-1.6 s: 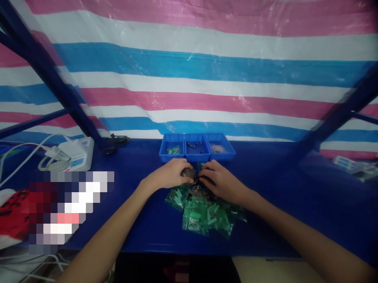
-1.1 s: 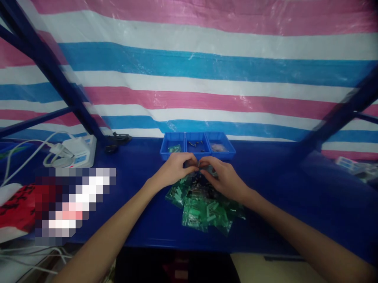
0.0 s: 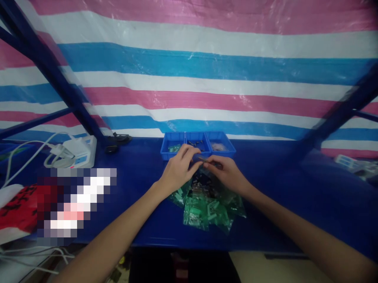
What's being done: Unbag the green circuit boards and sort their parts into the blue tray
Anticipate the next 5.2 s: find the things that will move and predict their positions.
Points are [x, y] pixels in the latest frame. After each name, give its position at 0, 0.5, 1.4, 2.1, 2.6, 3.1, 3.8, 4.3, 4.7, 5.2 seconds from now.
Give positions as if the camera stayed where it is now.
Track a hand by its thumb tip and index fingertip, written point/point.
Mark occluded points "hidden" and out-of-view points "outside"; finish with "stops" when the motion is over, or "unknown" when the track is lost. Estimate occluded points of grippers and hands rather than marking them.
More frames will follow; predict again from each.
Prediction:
small clear bag of parts: [201, 159] [204, 159] [217, 147] stops
bagged green circuit board: hidden hidden [207, 169] [205, 167] [203, 165] [204, 160] [206, 157] stops
left hand: [200, 162]/[201, 154] [200, 165]/[204, 160] [201, 171]/[204, 166] [202, 174]/[203, 165] [198, 169]/[207, 158] [202, 169]/[206, 152] [205, 165]/[202, 150] [205, 164]/[204, 149] [207, 170]/[207, 150] [202, 167]/[205, 152]
right hand: [204, 164]/[205, 169] [206, 164]/[206, 166] [220, 151]/[216, 151] [211, 167]/[210, 168] [210, 166]/[207, 159] [211, 157]/[213, 152] [209, 160]/[209, 153] [209, 159]/[212, 162] [210, 159]/[208, 144] [207, 163]/[206, 151]

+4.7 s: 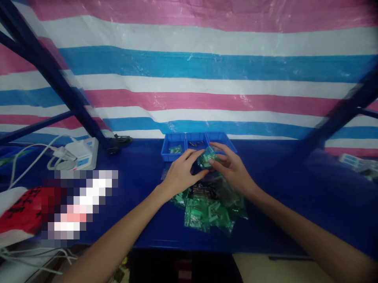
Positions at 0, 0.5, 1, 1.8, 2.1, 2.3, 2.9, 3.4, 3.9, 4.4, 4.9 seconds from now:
bagged green circuit board: [207, 158] [207, 159] [203, 161] [205, 160] [202, 156] [186, 143] [173, 141] [175, 148] stops
left hand: [208, 171]/[207, 151] [203, 168]/[205, 153] [198, 163]/[204, 156] [203, 161]/[209, 161] [196, 156]/[196, 153] [180, 144]/[179, 142] [167, 145]/[169, 139] [168, 147]/[169, 142] [186, 155]/[190, 154] [199, 168]/[202, 166] [204, 172]/[208, 165]
right hand: [210, 160]/[208, 145] [208, 164]/[207, 152] [208, 162]/[206, 160] [213, 158]/[215, 157] [210, 155]/[211, 155] [194, 142]/[195, 143] [191, 138]/[187, 136] [172, 134]/[168, 132] [212, 168]/[206, 168] [211, 177]/[205, 179] [212, 165]/[211, 164]

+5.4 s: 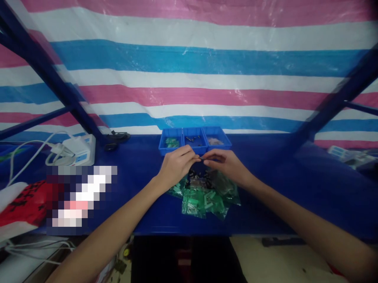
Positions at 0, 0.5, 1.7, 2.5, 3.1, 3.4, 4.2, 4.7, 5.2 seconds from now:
small clear bag of parts: [200, 159] [205, 156] [215, 140] stops
bagged green circuit board: [176, 189] [176, 189] [176, 189] [171, 185] [195, 168] [206, 155] [209, 154] [204, 151] [175, 139]
left hand: [199, 159]/[197, 161] [203, 164]/[204, 154] [188, 155]/[192, 152] [178, 184]/[175, 178] [200, 157]/[197, 159] [195, 159]/[197, 156] [199, 163]/[205, 154] [200, 162]/[202, 151] [174, 142]/[174, 135]
right hand: [204, 162]/[202, 160] [209, 154]/[209, 159] [228, 139]/[223, 137] [198, 190]/[192, 182] [211, 167]/[199, 161] [213, 156]/[209, 155] [213, 156]/[206, 161] [211, 156]/[210, 146] [181, 137]/[175, 136]

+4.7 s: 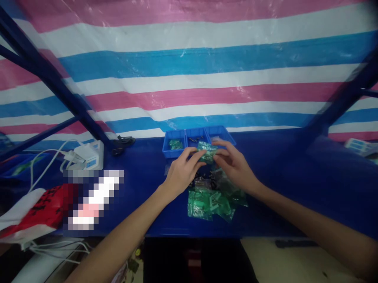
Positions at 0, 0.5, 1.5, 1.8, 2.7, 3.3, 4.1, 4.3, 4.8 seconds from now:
bagged green circuit board: [207, 153] [178, 141] [175, 144] stops
left hand: [204, 163]/[205, 152] [177, 145]/[177, 137] [195, 170]/[200, 170] [197, 169]/[198, 168] [205, 163]/[208, 161] [208, 165]/[209, 164] [206, 167]/[207, 162] stops
right hand: [215, 157]/[212, 146] [184, 139]/[178, 138] [207, 173]/[202, 173] [206, 172]/[203, 172] [208, 165]/[207, 166] [210, 161]/[208, 160] [206, 163]/[206, 169] stops

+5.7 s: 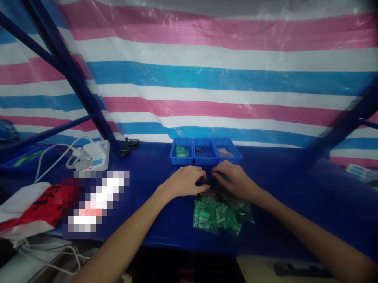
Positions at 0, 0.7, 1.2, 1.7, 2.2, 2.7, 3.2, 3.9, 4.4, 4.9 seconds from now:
small black component: hidden hidden hidden [209, 175] [211, 173] [211, 171] [210, 170] [212, 169] [210, 169] [211, 153]
left hand: [210, 187]/[205, 182] [204, 185]/[206, 183] [203, 185]/[204, 181] [208, 178]/[207, 176] [209, 177]/[210, 175] [209, 174]/[212, 172] [208, 174]/[211, 171] [210, 173]/[214, 168] [209, 170]/[206, 172] [203, 170]/[204, 169]
right hand: [214, 173]/[211, 174] [211, 183]/[209, 186] [211, 183]/[209, 185] [213, 177]/[210, 179] [214, 175]/[211, 176] [214, 172]/[212, 174] [216, 174]/[212, 173] [213, 172]/[212, 174] [212, 173]/[212, 172] [214, 155]/[209, 153]

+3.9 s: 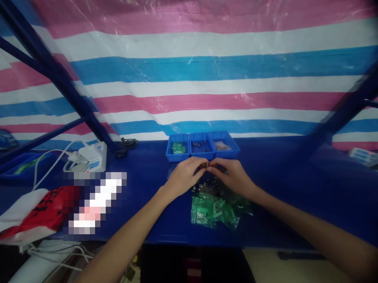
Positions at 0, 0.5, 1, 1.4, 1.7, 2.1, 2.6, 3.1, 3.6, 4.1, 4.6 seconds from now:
small black component: [207, 165] [205, 165] [205, 148] hidden hidden hidden hidden hidden hidden hidden hidden
left hand: [205, 170]/[209, 164] [204, 167]/[202, 168] [199, 167]/[199, 165] [193, 174]/[195, 169] [196, 171]/[199, 169] [195, 170]/[200, 168] [201, 172]/[202, 170] [209, 174]/[206, 171] [207, 169]/[208, 167] [207, 170]/[212, 163] [205, 168]/[208, 164]
right hand: [208, 168]/[208, 170] [208, 169]/[207, 168] [208, 150]/[203, 149] [218, 162]/[209, 161] [210, 181]/[206, 182] [209, 181]/[206, 182] [214, 169]/[209, 167] [210, 168]/[207, 170] [210, 170]/[206, 169] [210, 166]/[209, 171] [210, 170]/[209, 170]

